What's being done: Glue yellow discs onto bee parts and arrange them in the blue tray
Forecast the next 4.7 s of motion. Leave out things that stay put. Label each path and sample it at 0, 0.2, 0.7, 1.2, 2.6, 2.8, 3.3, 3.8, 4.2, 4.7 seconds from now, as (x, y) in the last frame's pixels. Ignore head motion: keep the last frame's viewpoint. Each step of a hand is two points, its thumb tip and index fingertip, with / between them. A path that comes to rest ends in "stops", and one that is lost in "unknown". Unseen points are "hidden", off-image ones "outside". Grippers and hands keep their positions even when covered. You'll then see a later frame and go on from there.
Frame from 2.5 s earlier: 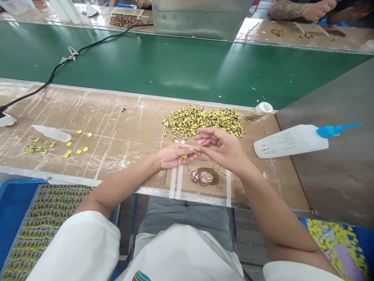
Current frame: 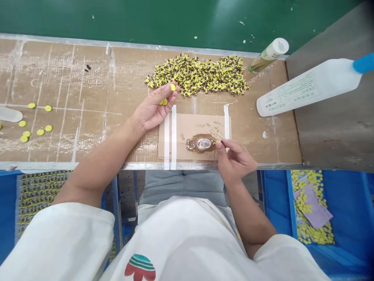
yellow disc: (173, 87) (172, 86) (172, 85) (171, 85) (199, 150) (198, 150) (197, 151) (198, 152) (194, 152) (182, 154)
yellow and black bee part: (214, 142) (211, 142) (206, 144) (208, 143) (211, 149) (209, 149) (205, 153) (204, 157) (197, 153) (184, 153)
left hand: (166, 88)/(172, 81) (165, 87)/(171, 79) (164, 87)/(169, 78) (164, 86)/(168, 78) (200, 154)/(205, 140) (199, 154)/(203, 141) (198, 155)/(202, 142) (201, 155)/(202, 144) (198, 158)/(197, 147) (188, 157)/(189, 149)
right hand: (217, 146)/(222, 141) (213, 146)/(217, 142) (210, 145)/(213, 142) (213, 146)/(214, 143) (218, 149)/(229, 141) (216, 150)/(225, 142) (211, 154)/(222, 148) (208, 158)/(219, 155) (203, 153)/(210, 143) (188, 152)/(194, 142)

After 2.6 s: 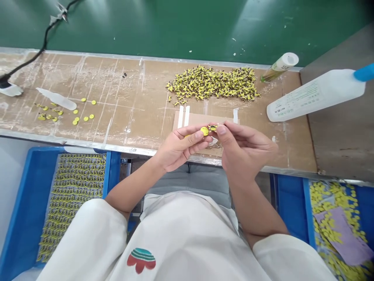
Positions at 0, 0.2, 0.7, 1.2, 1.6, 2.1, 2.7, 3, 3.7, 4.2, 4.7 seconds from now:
yellow disc: (205, 131) (204, 133) (203, 133) (204, 134) (200, 133) (191, 134) (169, 139) (159, 137) (151, 126) (156, 119) (159, 115)
yellow and black bee part: (213, 129) (211, 130) (208, 132) (207, 134) (203, 134) (193, 134) (171, 139) (161, 137) (153, 124) (157, 117) (159, 112)
left hand: (204, 133)/(210, 126) (204, 135)/(208, 127) (203, 135)/(208, 128) (205, 135)/(207, 129) (203, 136)/(203, 132) (195, 134)/(197, 133) (172, 142)/(172, 134) (161, 141)/(163, 133) (137, 138)/(143, 132) (128, 141)/(136, 133) (132, 139)/(141, 134)
right hand: (218, 129)/(227, 123) (217, 131)/(224, 126) (213, 134)/(221, 128) (210, 137)/(218, 131) (207, 134)/(213, 126) (195, 132)/(201, 127) (172, 138)/(178, 133) (162, 137)/(168, 130) (153, 123)/(158, 118) (160, 115)/(161, 110) (147, 148)/(141, 141)

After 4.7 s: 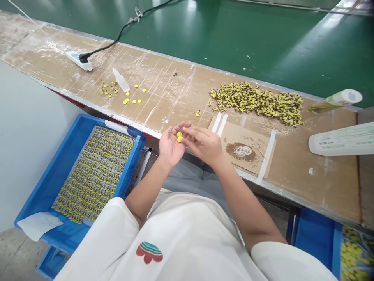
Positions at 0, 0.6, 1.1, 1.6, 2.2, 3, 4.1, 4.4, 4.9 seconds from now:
yellow disc: (179, 136) (194, 140) (206, 137) (197, 130) (196, 127) (218, 129) (218, 130) (220, 132) (235, 142)
yellow disc: (179, 140) (190, 140) hidden hidden hidden hidden hidden hidden hidden
yellow and black bee part: hidden hidden hidden (218, 109) (247, 109) (263, 148) (250, 149) (265, 150) (249, 143)
left hand: (174, 126)/(184, 124) (189, 132)/(196, 130) (205, 137)/(207, 132) (196, 133)/(196, 126) (196, 130)/(196, 124) (217, 131)/(217, 124) (218, 132)/(218, 127) (220, 134)/(220, 129) (236, 141)/(238, 138)
right hand: (186, 137)/(183, 130) (194, 144)/(197, 136) (209, 139)/(209, 137) (223, 108)/(227, 110) (249, 111)/(248, 108) (265, 150)/(266, 149) (255, 151)/(252, 148) (269, 149)/(275, 147) (254, 143)/(260, 140)

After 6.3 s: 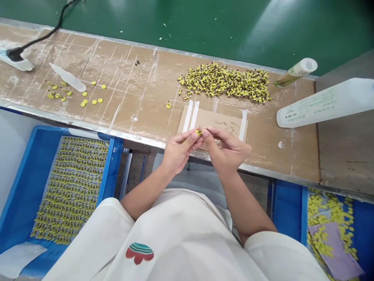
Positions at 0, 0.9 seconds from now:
yellow disc: (199, 133) (181, 131)
yellow and black bee part: (200, 132) (182, 131)
left hand: (199, 133)/(198, 129) (184, 132)/(184, 128)
right hand: (204, 134)/(207, 129) (187, 130)/(189, 126)

